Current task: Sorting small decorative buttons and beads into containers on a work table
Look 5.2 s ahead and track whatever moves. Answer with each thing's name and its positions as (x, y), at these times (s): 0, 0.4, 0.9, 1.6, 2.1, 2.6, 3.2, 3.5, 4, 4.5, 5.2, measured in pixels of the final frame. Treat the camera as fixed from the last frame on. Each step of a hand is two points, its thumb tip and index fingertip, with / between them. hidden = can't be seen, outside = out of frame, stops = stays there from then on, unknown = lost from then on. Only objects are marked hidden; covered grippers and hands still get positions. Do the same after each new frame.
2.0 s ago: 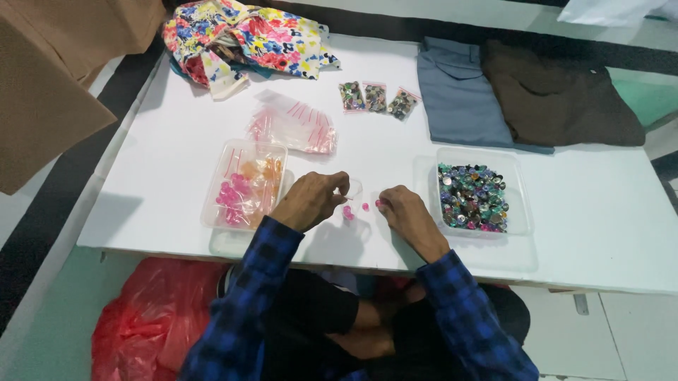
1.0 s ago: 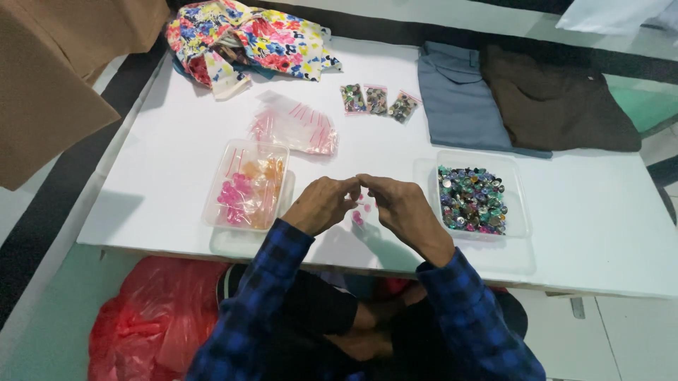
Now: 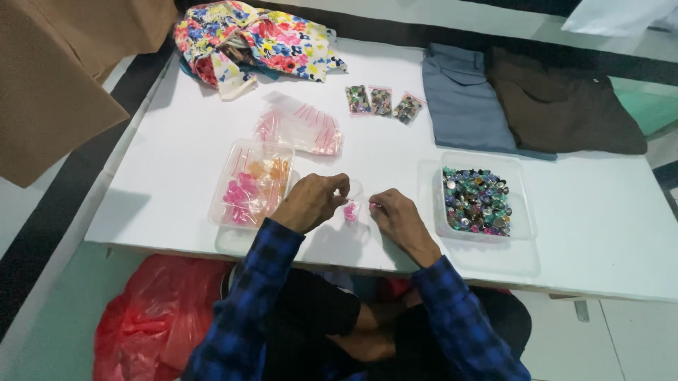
small clear zip bag with pink buttons: (352, 204) (357, 209) (357, 209) (376, 200) (376, 216) (373, 219) (367, 208) (370, 216) (323, 186) (254, 161) (258, 165)
pair of pink buttons: (373, 206) (364, 189) hidden hidden hidden hidden hidden hidden hidden hidden hidden
left hand: (343, 201)/(343, 195) (349, 206)/(352, 197) (351, 206)/(353, 199) (372, 205)/(371, 200) (388, 206)/(380, 200) (377, 199)/(375, 199) (372, 202)/(356, 179) (374, 212)/(374, 204) (311, 191)/(300, 175) (250, 156)/(251, 142) (246, 156)/(243, 149)
right hand: (372, 208)/(369, 201) (363, 191)/(359, 180) (371, 193)/(366, 179) (376, 212)/(390, 170) (384, 216)/(375, 196) (378, 223)/(374, 218) (374, 204)/(372, 195) (377, 202)/(376, 192) (345, 179)/(350, 172) (268, 179)/(261, 163) (264, 181)/(266, 160)

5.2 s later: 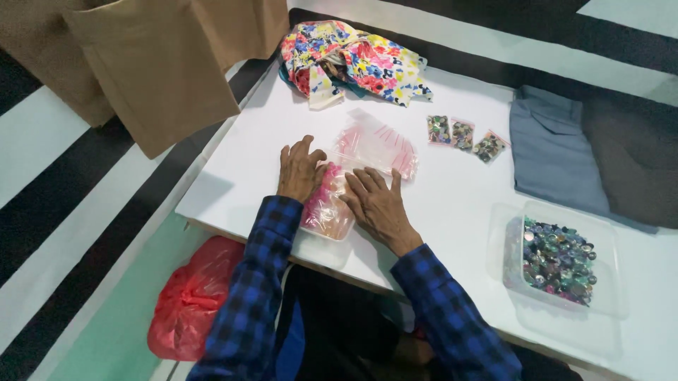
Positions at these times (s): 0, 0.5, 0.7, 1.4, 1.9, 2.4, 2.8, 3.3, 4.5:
left hand: (324, 167)/(322, 160) (327, 164)/(319, 152) (326, 165)/(319, 151) (337, 170)/(327, 153) (503, 226)/(509, 218) (535, 267)/(544, 250) (549, 262)/(568, 237) (574, 250)/(577, 241) (593, 265)/(598, 252)
right hand: (343, 196)/(347, 176) (343, 198)/(348, 182) (344, 200)/(348, 183) (350, 203)/(355, 182) (559, 239)/(546, 233) (570, 264)/(555, 259) (563, 266)/(554, 256) (583, 251)/(568, 244) (620, 264)/(601, 247)

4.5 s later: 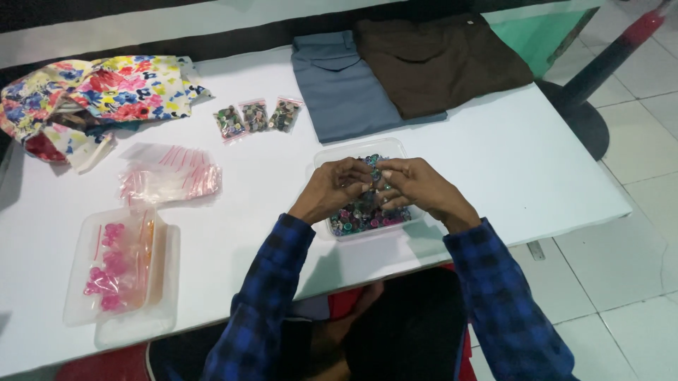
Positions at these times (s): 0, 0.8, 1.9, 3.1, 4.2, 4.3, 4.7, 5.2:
left hand: (367, 188)/(370, 172) (356, 192)/(364, 180) (330, 190)/(338, 183) (335, 183)/(346, 177) (349, 211)/(350, 214) (350, 208)/(349, 207) (354, 198)/(358, 189) (363, 191)/(363, 179)
right hand: (385, 175)/(374, 165) (374, 187)/(364, 174) (367, 196)/(366, 191) (361, 207)/(358, 204) (367, 192)/(361, 180) (364, 191)/(359, 180) (366, 185)/(357, 174) (368, 189)/(359, 164)

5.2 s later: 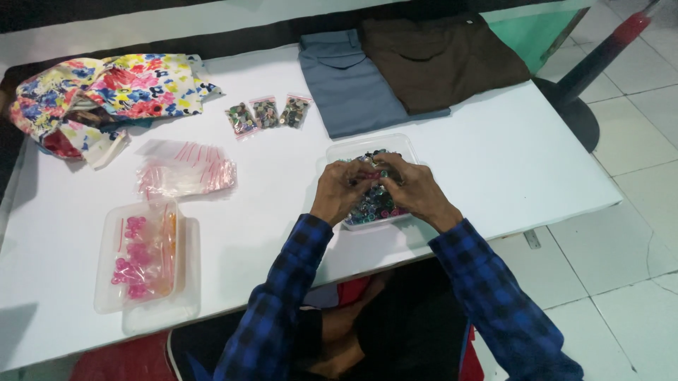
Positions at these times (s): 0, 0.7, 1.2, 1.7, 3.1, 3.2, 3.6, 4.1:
small magenta buttons: (373, 176) (365, 174) hidden hidden (363, 165) (353, 165) (263, 226) (262, 235)
left hand: (378, 182)/(378, 171) (368, 179)/(369, 172) (358, 176)/(357, 173) (357, 177)/(356, 172) (362, 170)/(361, 164) (351, 172)/(351, 165) (266, 226)/(262, 220) (262, 238)/(261, 232)
right hand: (382, 180)/(375, 157) (387, 172)/(378, 166) (380, 177)/(369, 172) (376, 162)/(364, 160) (367, 171)/(363, 166) (357, 172)/(352, 166) (270, 228)/(267, 227) (273, 239)/(259, 223)

